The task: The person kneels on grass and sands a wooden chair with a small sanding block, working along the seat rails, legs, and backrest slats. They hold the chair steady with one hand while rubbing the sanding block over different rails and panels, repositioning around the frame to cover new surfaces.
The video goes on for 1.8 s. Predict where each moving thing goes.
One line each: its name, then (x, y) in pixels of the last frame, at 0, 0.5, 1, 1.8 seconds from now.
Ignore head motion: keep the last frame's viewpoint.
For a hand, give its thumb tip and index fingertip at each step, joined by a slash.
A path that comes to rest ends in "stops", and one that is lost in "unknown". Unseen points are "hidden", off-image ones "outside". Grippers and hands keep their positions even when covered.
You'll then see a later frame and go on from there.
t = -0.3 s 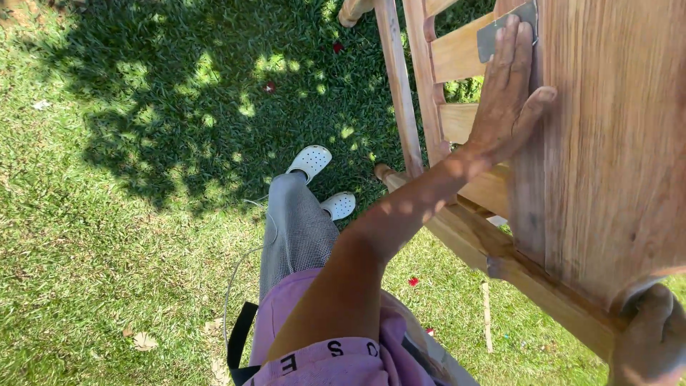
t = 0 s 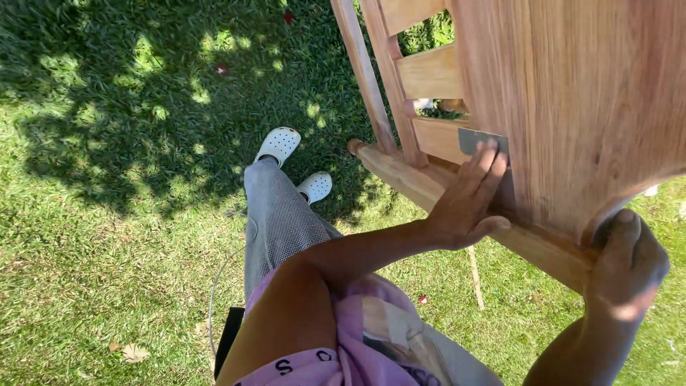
gray sanding block: (483, 145) (484, 188) (492, 193) (473, 70)
left hand: (505, 212)/(496, 144) (503, 256)/(499, 195) (498, 253)/(500, 197) (503, 124)/(481, 70)
right hand: (636, 224)/(599, 236) (629, 215)/(604, 236) (637, 214)/(608, 235) (639, 239)/(605, 245)

